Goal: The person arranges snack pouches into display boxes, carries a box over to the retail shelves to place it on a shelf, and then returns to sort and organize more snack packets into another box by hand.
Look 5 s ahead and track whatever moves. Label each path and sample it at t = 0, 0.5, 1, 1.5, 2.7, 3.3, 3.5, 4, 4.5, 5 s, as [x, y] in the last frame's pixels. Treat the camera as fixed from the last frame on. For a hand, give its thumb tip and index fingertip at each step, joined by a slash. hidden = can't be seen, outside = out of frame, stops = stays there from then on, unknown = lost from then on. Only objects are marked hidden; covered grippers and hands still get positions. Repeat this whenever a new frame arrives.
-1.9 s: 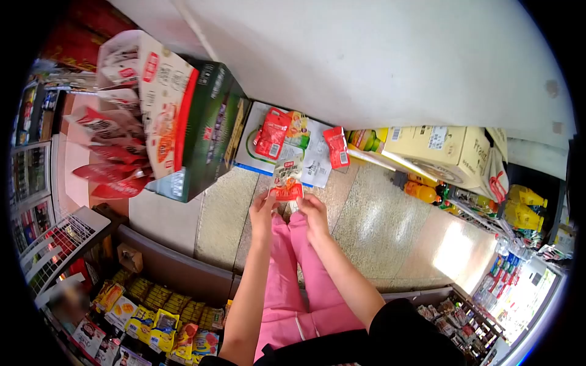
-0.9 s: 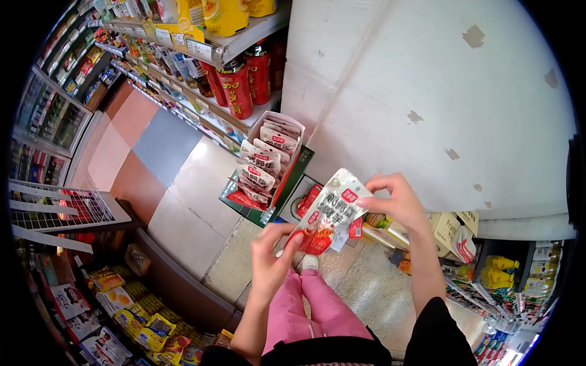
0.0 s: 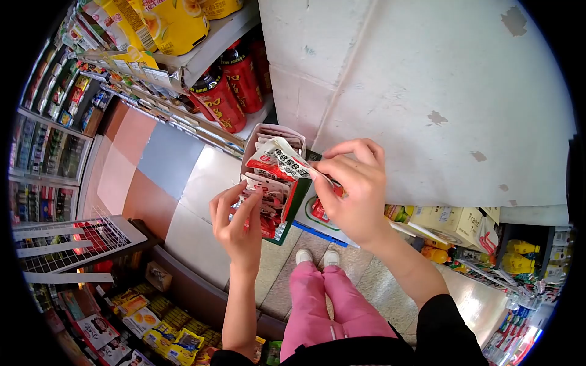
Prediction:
white and red snack pouch: [282, 160] [264, 174] [260, 172] [264, 168] [261, 175] hidden hidden hidden hidden hidden
left hand: [256, 200]/[259, 191] [254, 202]/[258, 193] [254, 203]/[257, 194] [252, 206]/[256, 195] [267, 210]/[259, 182] [288, 230]/[268, 203] [299, 229]/[275, 199] [305, 194]/[295, 160] [295, 188]/[283, 164] [371, 251]/[366, 234]
right hand: [316, 171]/[318, 168] [302, 184]/[298, 179] [297, 180]/[295, 173] [296, 173]/[291, 170] [272, 177]/[270, 176] [369, 217]/[371, 204] [383, 236]/[385, 227] [388, 259]/[390, 250] [390, 257]/[392, 249] [373, 239]/[374, 236]

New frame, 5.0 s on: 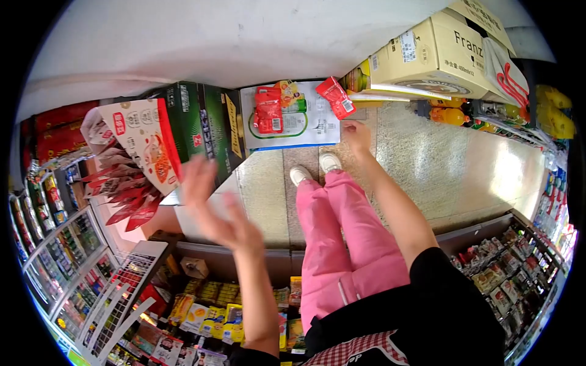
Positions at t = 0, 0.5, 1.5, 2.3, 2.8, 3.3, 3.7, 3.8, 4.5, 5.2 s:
white and red snack pouch: [336, 97] [335, 97] [286, 167] [136, 301] [25, 177] [46, 167] [62, 161] [70, 159] [78, 161] [72, 161]
left hand: [226, 187]/[205, 163] [324, 171]/[317, 157] [280, 199]/[279, 190] [143, 313]/[131, 303] [59, 228]/[50, 215] [80, 204]/[68, 181] [84, 211]/[68, 185] [86, 212]/[68, 185] [92, 213]/[69, 184] [93, 198]/[82, 176]
right hand: [340, 128]/[342, 123] [339, 124]/[346, 115] [319, 206]/[321, 202] [129, 295]/[126, 262] unknown

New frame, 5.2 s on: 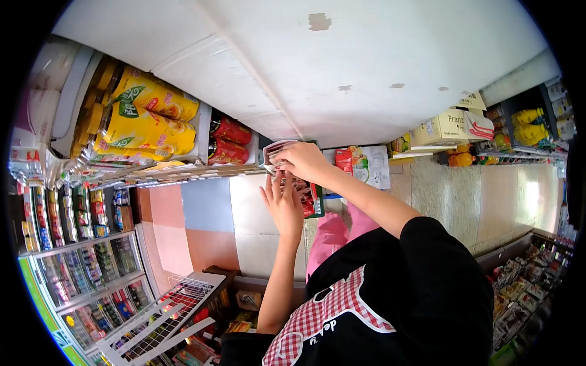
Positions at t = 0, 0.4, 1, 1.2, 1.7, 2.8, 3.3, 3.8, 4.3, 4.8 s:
white and red snack pouch: [344, 163] [344, 163] [344, 163] [344, 163] [342, 169] [387, 184] [408, 197] [357, 206] [328, 141] [281, 148]
left hand: [291, 188]/[289, 173] [309, 189]/[305, 169] [357, 206]/[354, 198] [345, 198]/[338, 192] [340, 182]/[333, 179] [377, 199]/[376, 198] [402, 219]/[391, 207] [352, 242]/[347, 232] [266, 191]/[254, 174] [267, 192]/[267, 178]
right hand: [283, 169]/[278, 161] [332, 162]/[331, 153] [368, 192]/[367, 188] [371, 201]/[371, 197] [383, 205]/[383, 200] [385, 195]/[386, 192] [408, 201]/[406, 194] [385, 184]/[381, 175] [352, 139]/[352, 132] [307, 137]/[298, 135]

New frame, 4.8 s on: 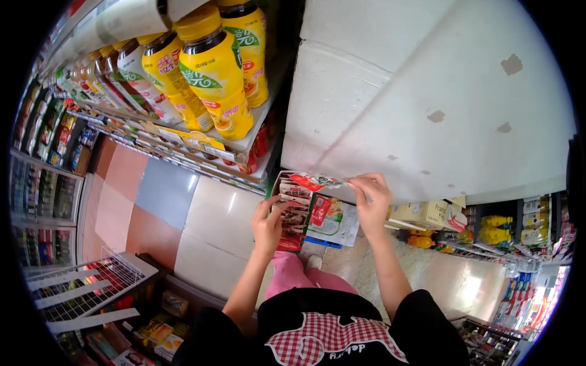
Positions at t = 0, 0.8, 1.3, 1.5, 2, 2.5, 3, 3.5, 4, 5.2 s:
white and red snack pouch: [318, 181] [299, 183] [297, 185] hidden hidden hidden hidden hidden hidden hidden
white and red snack pouch: [320, 211] [320, 211] [320, 211] [320, 211] [320, 211] [320, 211] [317, 209] [322, 211] [319, 211] [399, 245]
left hand: [278, 214]/[288, 203] [278, 217]/[289, 205] [285, 210]/[291, 195] [290, 214]/[294, 196] [345, 248]/[354, 240] [320, 236]/[317, 227] [306, 219]/[301, 215] [311, 221]/[307, 221] [313, 221]/[311, 221] [367, 277]/[357, 259]
right hand: [353, 184]/[349, 179] [319, 190]/[311, 182] [309, 186]/[306, 181] [321, 191]/[321, 177] [361, 230]/[366, 220] [362, 259]/[369, 252] [361, 255]/[367, 249] [361, 260]/[366, 252] [357, 262]/[360, 257] [406, 254]/[405, 238]

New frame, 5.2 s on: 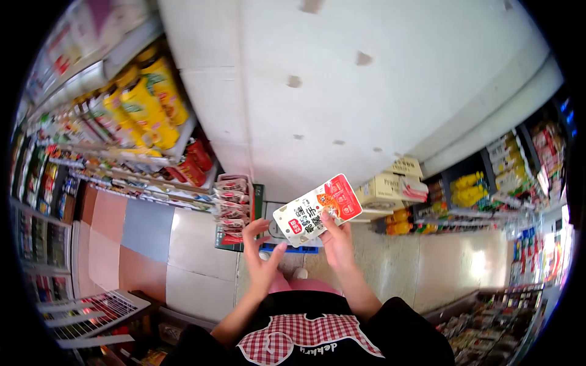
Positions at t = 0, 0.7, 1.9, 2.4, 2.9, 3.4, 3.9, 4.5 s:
white and red snack pouch: [318, 210] [244, 196] [252, 180] [242, 184] [233, 186] [229, 187] [231, 188] hidden
left hand: [284, 240]/[268, 222] [209, 200]/[212, 185] [219, 208]/[223, 200] [218, 212]/[223, 202] [218, 212]/[222, 202] [218, 212]/[222, 201] [222, 208]/[222, 190] [199, 208]/[198, 199]
right hand: [323, 214]/[324, 203] [270, 195]/[276, 183] [266, 178]/[264, 173] [262, 186]/[257, 182] [249, 188]/[246, 184] [242, 189]/[242, 187] [245, 188]/[242, 187] [249, 211]/[253, 204]

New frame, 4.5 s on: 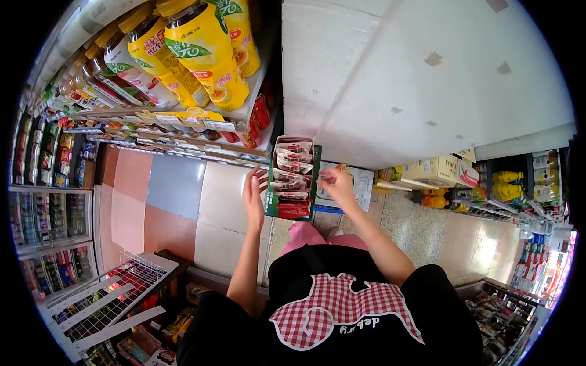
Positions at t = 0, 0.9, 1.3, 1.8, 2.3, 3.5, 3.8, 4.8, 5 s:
red and white snack display box: [293, 178] [297, 179] [324, 191] [445, 254] [489, 310] hidden hidden hidden hidden
left hand: [261, 179]/[258, 167] [273, 185]/[276, 180] [293, 198]/[296, 194] [413, 248]/[413, 242] [480, 292]/[478, 288] unknown
right hand: [317, 181]/[321, 172] [314, 184]/[313, 177] [335, 199]/[333, 191] [435, 257]/[434, 252] [478, 314]/[476, 311] unknown

